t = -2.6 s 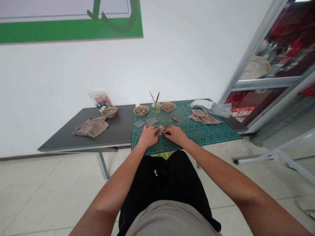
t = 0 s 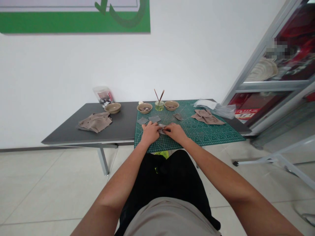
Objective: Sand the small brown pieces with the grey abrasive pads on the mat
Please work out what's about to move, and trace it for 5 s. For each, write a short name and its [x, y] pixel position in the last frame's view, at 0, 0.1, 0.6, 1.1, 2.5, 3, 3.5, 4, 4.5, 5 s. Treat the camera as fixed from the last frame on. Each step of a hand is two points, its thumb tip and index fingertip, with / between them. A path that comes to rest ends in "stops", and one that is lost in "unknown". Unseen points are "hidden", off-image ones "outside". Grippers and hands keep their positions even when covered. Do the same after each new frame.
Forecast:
grey-brown abrasive pad: [162, 128] [162, 128] [163, 129] [163, 130] [172, 121] [171, 117] [172, 120] [170, 123] [164, 123] [165, 123]
left hand: [157, 130]/[162, 130] [157, 130]/[162, 130] [157, 130]/[162, 129] [162, 132]/[163, 127] [154, 125]/[155, 124] [156, 127]/[156, 125] [156, 126]/[157, 124] [156, 126]/[157, 122] [156, 128]/[156, 125] [157, 128]/[157, 126]
right hand: [164, 132]/[163, 132] [163, 133]/[161, 134] [164, 134]/[163, 135] [164, 130]/[164, 129] [170, 121]/[171, 122] [171, 121]/[173, 123] [171, 121]/[171, 120] [169, 121]/[170, 121] [161, 124]/[167, 116] [160, 125]/[161, 124]

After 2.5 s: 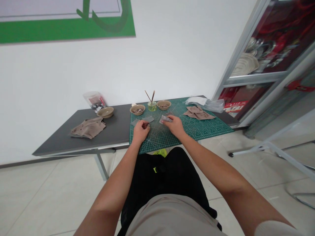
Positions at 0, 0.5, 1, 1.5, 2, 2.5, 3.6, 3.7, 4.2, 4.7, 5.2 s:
grey-brown abrasive pad: [164, 120] [163, 116] [164, 119] [162, 122] [157, 123] [157, 123] [156, 123] [157, 123] [159, 122] [157, 121] [155, 122]
left hand: [148, 126]/[149, 124] [149, 127]/[150, 125] [150, 127]/[151, 125] [150, 126]/[151, 122] [150, 128]/[150, 125] [150, 128]/[151, 126] [151, 129]/[151, 129] stops
right hand: [162, 120]/[164, 121] [164, 120]/[166, 122] [163, 120]/[164, 120] [162, 120]/[163, 120] [154, 124]/[160, 116] [153, 125]/[154, 124] [153, 126]/[154, 128] [153, 126]/[155, 128] [154, 125]/[155, 123] [153, 125]/[154, 124] [152, 125]/[152, 124]

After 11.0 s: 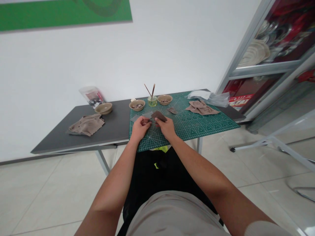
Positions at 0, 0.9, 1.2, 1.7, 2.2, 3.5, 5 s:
left hand: [151, 123]/[148, 121] [152, 124]/[151, 123] [152, 125]/[152, 124] [153, 125]/[150, 129] [152, 125]/[149, 129] [153, 125]/[149, 129] [151, 124]/[149, 124]

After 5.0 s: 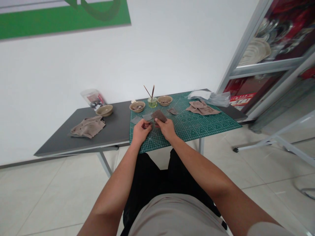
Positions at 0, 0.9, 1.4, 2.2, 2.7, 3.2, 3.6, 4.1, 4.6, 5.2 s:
grey-brown abrasive pad: [159, 117] [154, 119] [155, 119] [161, 116] [156, 119] [155, 119] [157, 118] [158, 119] [156, 127] [158, 130]
small brown piece: [147, 124] [147, 126] [148, 126] [147, 124] [147, 126] [148, 127] [148, 125] [143, 122] [149, 124] [152, 127]
left hand: [151, 125]/[149, 125] [151, 127]/[149, 128] [151, 127]/[149, 129] [153, 126]/[150, 124] [152, 126]/[151, 126] [151, 126]/[151, 128] [151, 126]/[151, 126] [147, 122]/[146, 122] [150, 125]/[151, 123] [155, 128]/[157, 128]
right hand: [155, 119]/[155, 121] [150, 124]/[152, 124] [151, 125]/[152, 123] [156, 119]/[158, 117] [153, 122]/[154, 120] [151, 123]/[153, 124] [153, 121]/[154, 121] [160, 122]/[155, 117] [157, 132]/[152, 121] [158, 129]/[158, 128]

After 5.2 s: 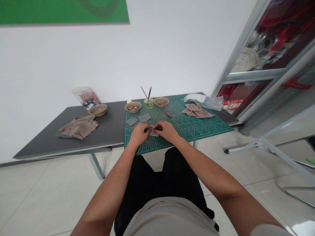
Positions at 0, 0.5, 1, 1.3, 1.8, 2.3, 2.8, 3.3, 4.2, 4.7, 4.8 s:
grey-brown abrasive pad: [154, 131] [152, 131] [151, 131] [152, 131] [152, 130] [153, 130] [153, 131] [153, 131] [153, 132] [151, 130] [150, 125]
small brown piece: [148, 128] [149, 128] [148, 127] [149, 127] [148, 126] [148, 124] [148, 126] [148, 126] [150, 129] [138, 123] [138, 124]
left hand: [151, 130]/[153, 129] [150, 129]/[153, 128] [148, 128]/[153, 128] [148, 128]/[152, 127] [148, 129]/[151, 123] [148, 129]/[150, 124] [148, 128]/[150, 123] [147, 129]/[151, 124] [151, 131]/[153, 128] [141, 123]/[141, 122] [141, 123]/[141, 122]
right hand: [154, 130]/[154, 129] [153, 131]/[153, 133] [152, 132]/[152, 133] [153, 130]/[153, 132] [152, 131]/[153, 133] [152, 133]/[153, 134] [154, 131]/[154, 132] [154, 130]/[154, 131] [153, 131]/[154, 122] [154, 130]/[154, 129] [154, 126]/[155, 126]

